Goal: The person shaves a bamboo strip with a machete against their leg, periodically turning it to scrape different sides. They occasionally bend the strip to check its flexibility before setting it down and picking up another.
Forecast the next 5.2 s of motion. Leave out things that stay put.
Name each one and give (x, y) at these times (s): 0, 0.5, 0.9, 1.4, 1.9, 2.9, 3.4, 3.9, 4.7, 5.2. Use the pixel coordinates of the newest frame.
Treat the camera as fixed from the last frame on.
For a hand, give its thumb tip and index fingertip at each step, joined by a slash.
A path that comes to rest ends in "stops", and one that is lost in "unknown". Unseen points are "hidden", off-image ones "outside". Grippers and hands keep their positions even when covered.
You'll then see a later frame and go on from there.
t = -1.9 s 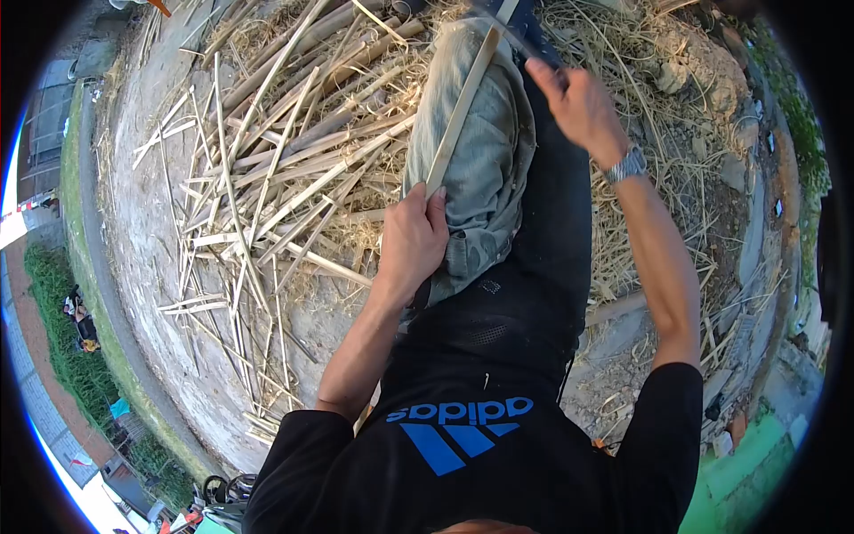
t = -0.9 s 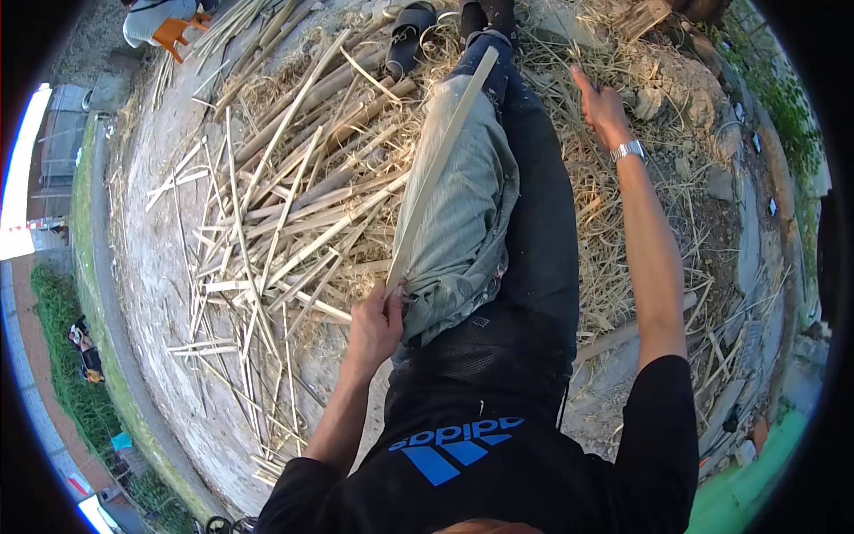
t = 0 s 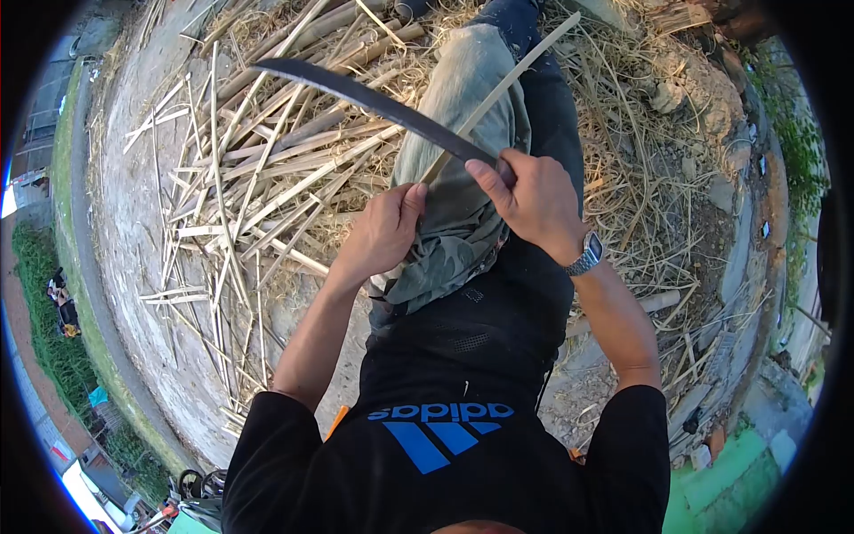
machete with wooden handle: (394, 111) (487, 52) (543, 37) (648, 70) (619, 63) (521, 65) (394, 166) (389, 163) (381, 132) (373, 166)
long flat bamboo strip: (451, 150) (447, 165) (463, 157) (140, 151) (245, 100) (488, 116) (470, 110) (470, 111) (462, 114) (471, 111)
left hand: (422, 179)/(415, 212) (437, 187)/(431, 209) (436, 202)/(430, 221) (130, 140)/(153, 129) (193, 149)/(215, 92) (387, 215)/(379, 223) (410, 201)/(405, 207) (409, 202)/(406, 207) (406, 196)/(405, 202) (411, 194)/(413, 197)
right hand: (471, 159)/(507, 181) (492, 82)/(527, 109) (552, 55)/(575, 87) (617, 114)/(618, 141) (540, 143)/(539, 110) (522, 147)/(552, 154) (483, 223)/(515, 163) (477, 202)/(498, 187) (450, 187)/(486, 197) (443, 202)/(481, 208)

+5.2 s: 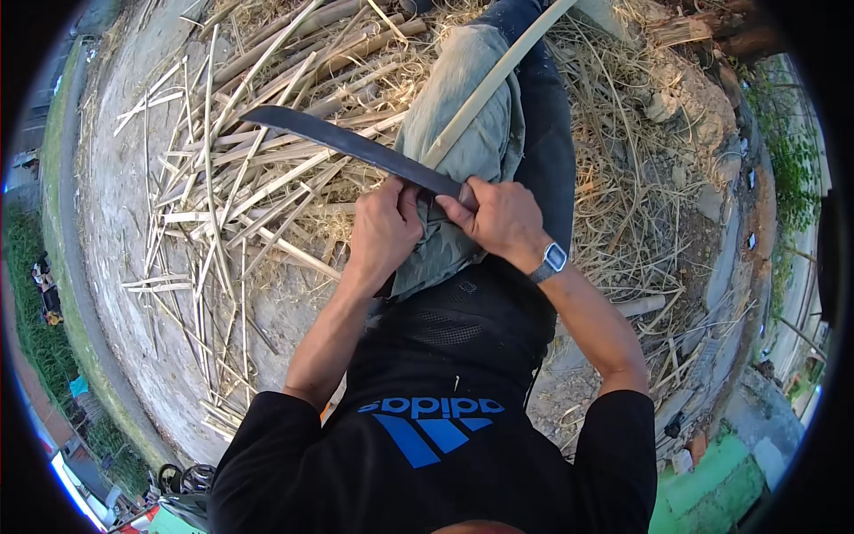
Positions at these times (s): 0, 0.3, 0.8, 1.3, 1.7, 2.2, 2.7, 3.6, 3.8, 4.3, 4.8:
machete with wooden handle: (374, 152) (376, 144) (383, 122) (417, 100) (404, 140) (457, 55) (449, 73) (702, 96) (676, 66) (579, 84) (405, 116)
long flat bamboo strip: (475, 104) (475, 108) (476, 105) (462, 112) (465, 122) (428, 136) (426, 151) (455, 160) (470, 146) (465, 144) (461, 130)
left hand: (411, 182)/(412, 186) (410, 183)/(410, 189) (402, 184)/(398, 192) (389, 206)/(385, 212) (365, 231)/(361, 234) (333, 268)/(332, 271) (329, 300)/(327, 304) (316, 272)/(310, 266) (310, 255)/(315, 246) (406, 186)/(393, 190) (421, 179)/(406, 190)
right hand: (443, 191)/(479, 201) (453, 179)/(486, 187) (453, 181)/(484, 190) (468, 172)/(500, 182) (478, 177)/(509, 178) (512, 120)/(542, 135) (521, 128)/(546, 140) (646, 112)/(646, 130) (616, 75)/(622, 87) (556, 121)/(579, 141) (467, 167)/(503, 177)

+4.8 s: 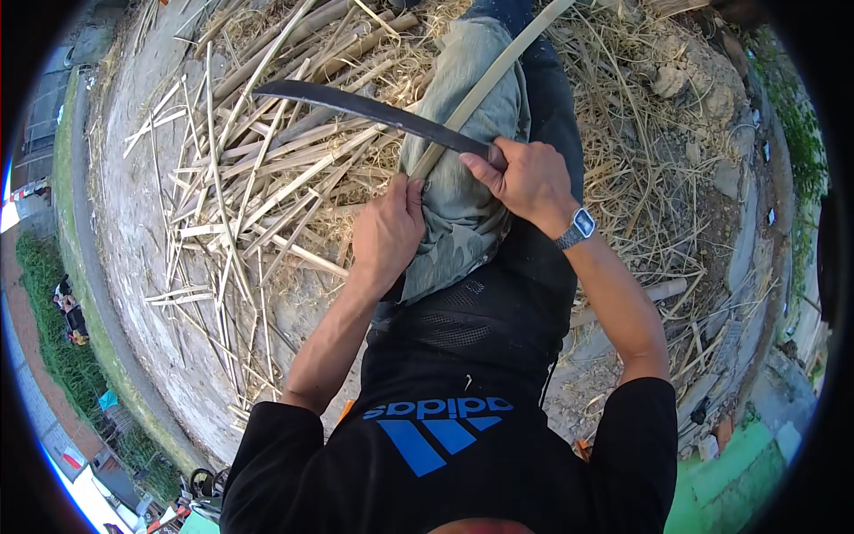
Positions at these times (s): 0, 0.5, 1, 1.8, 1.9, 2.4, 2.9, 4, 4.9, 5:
machete with wooden handle: (394, 116) (444, 46) (487, 28) (453, 63) (439, 67) (476, 19) (504, 3) (700, 36) (505, 10) (490, 11)
long flat bamboo strip: (454, 124) (454, 136) (453, 124) (455, 129) (449, 132) (447, 134) (451, 144) (464, 157) (438, 156) (438, 151)
left hand: (417, 178)/(403, 191) (423, 185)/(411, 199) (421, 186)/(409, 200) (409, 196)/(397, 206) (410, 197)/(397, 205) (410, 200)/(395, 215) (421, 194)/(408, 203) (395, 212)/(383, 221) (393, 215)/(385, 231) (395, 215)/(387, 231)
right hand: (461, 163)/(503, 169) (497, 110)/(535, 124) (530, 89)/(560, 114) (527, 125)/(555, 148) (514, 125)/(547, 140) (544, 80)/(570, 103) (562, 77)/(589, 106) (619, 40)/(635, 84) (550, 85)/(575, 110) (549, 78)/(576, 104)

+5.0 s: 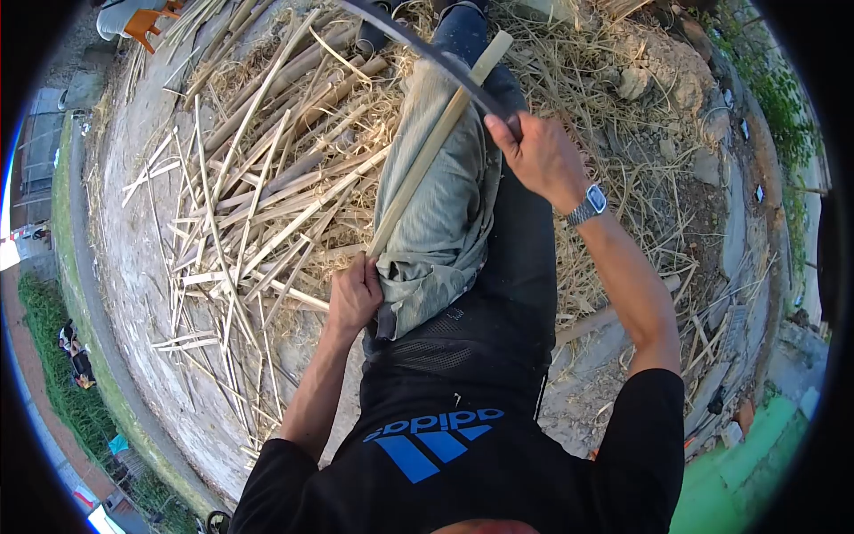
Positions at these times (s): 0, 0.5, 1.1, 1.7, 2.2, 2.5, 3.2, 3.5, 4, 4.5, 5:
machete with wooden handle: (434, 55) (568, 27) (572, 64) (547, 62) (615, 62) (499, 120) (362, 141) (361, 197) (374, 143) (370, 182) (449, 59)
long flat bamboo strip: (407, 191) (426, 180) (151, 206) (397, 183) (454, 178) (427, 169) (425, 147) (418, 164) (428, 147) stops
left hand: (374, 254)/(368, 269) (369, 268)/(365, 281) (182, 230)/(196, 229) (333, 203)/(364, 178) (365, 250)/(345, 236) (374, 243)/(380, 267) (399, 231)/(407, 253) (388, 231)/(385, 267) (394, 228)/(394, 261) (391, 236)/(390, 265) (377, 249)/(376, 278)
right hand: (494, 109)/(527, 127) (575, 53)/(594, 84) (544, 141)/(568, 168) (455, 157)/(479, 167) (534, 119)/(554, 128) (486, 168)/(500, 187) (438, 197)/(476, 194) (431, 248)/(465, 242) (435, 192)/(476, 193) (441, 197)/(480, 186) (500, 92)/(532, 103)

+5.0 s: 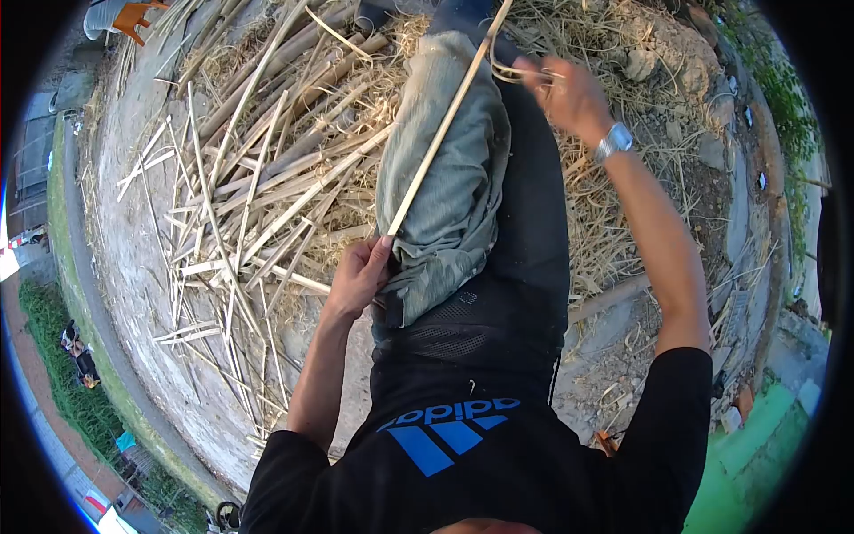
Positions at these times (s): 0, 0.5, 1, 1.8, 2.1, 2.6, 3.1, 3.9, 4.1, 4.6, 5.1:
machete with wooden handle: (460, 33) (427, 50) (395, 120) (425, 85) (686, 56) (644, 78) (654, 113) (603, 40) (375, 137) (444, 51) (369, 163)
long flat bamboo strip: (444, 124) (441, 138) (457, 120) (456, 126) (449, 138) (53, 198) (434, 182) (462, 155) (448, 149) (434, 135) (424, 135)
left hand: (387, 232)/(386, 262) (343, 284)/(336, 306) (383, 231)/(379, 271) (356, 259)/(348, 290) (327, 306)/(318, 330) (76, 186)/(103, 164) (445, 169)/(463, 149) (364, 243)/(364, 266) (380, 228)/(384, 262) (386, 227)/(390, 260) (384, 218)/(386, 256)
right hand: (515, 68)/(546, 80) (499, 107)/(531, 132) (472, 155)/(510, 159) (502, 108)/(536, 110) (680, 60)/(656, 73) (605, 123)/(608, 138) (579, 97)/(591, 109) (567, 105)/(576, 122) (453, 199)/(482, 199) (482, 103)/(516, 116) (438, 202)/(467, 200)

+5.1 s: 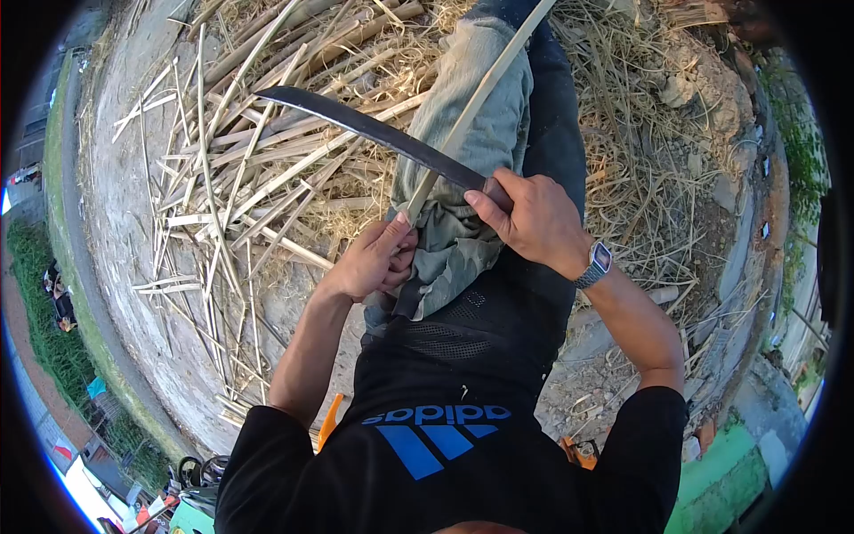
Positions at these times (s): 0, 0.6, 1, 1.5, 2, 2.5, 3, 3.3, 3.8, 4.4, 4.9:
machete with wooden handle: (398, 140) (406, 101) (404, 132) (517, 30) (484, 22) (421, 146) (697, 42) (614, 138) (450, 104) (395, 152) (435, 94)
long flat bamboo strip: (464, 120) (466, 111) (463, 109) (478, 123) (480, 109) (478, 107) (487, 142) (480, 183) (470, 139) (456, 144) (423, 146)
left hand: (404, 205)/(398, 246) (420, 198)/(419, 235) (422, 207)/(425, 243) (423, 223)/(425, 260) (423, 217)/(421, 251) (413, 225)/(415, 259) (324, 290)/(324, 313) (386, 247)/(367, 208) (393, 240)/(390, 236) (400, 234)/(408, 235) (381, 251)/(385, 248)
right hand: (469, 199)/(497, 200) (473, 170)/(509, 174) (481, 160)/(515, 161) (543, 67)/(570, 100) (528, 93)/(552, 117) (508, 160)/(536, 169) (683, 63)/(670, 93) (591, 119)/(590, 147) (511, 223)/(541, 223) (468, 194)/(500, 194) (507, 145)/(539, 154)

